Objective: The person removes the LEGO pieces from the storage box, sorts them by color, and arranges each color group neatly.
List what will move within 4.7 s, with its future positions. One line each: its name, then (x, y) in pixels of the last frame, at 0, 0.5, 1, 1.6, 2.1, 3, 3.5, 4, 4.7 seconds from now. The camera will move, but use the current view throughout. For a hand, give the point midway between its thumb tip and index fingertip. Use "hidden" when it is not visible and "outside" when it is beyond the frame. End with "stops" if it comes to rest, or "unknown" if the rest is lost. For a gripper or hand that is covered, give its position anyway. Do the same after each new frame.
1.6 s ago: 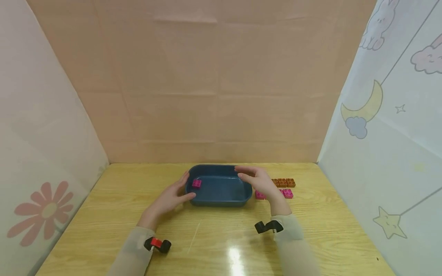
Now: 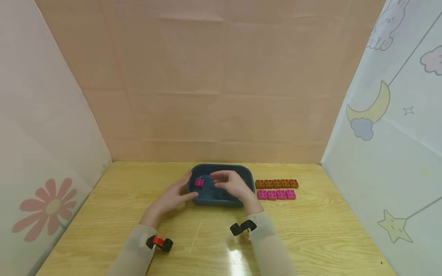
pink LEGO brick: (199, 182) (199, 182) (199, 182) (199, 182) (199, 182) (199, 184) (199, 184) (204, 182) (230, 172)
right hand: (216, 182) (208, 184) (206, 185) (202, 185) (201, 186) (202, 186) (201, 187) (207, 185) (233, 175)

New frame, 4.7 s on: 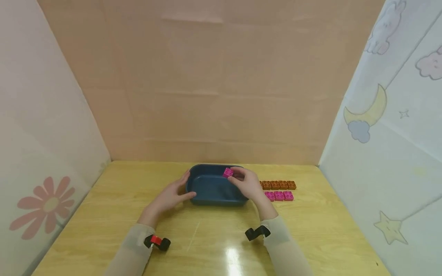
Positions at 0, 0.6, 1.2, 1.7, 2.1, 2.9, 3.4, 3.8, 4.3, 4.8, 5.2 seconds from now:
pink LEGO brick: (228, 172) (234, 174) (253, 171) (266, 177) (277, 182) (291, 182) (293, 189) (300, 192) stops
right hand: (231, 175) (238, 176) (257, 172) (272, 178) (284, 182) (299, 183) (300, 191) (306, 194) stops

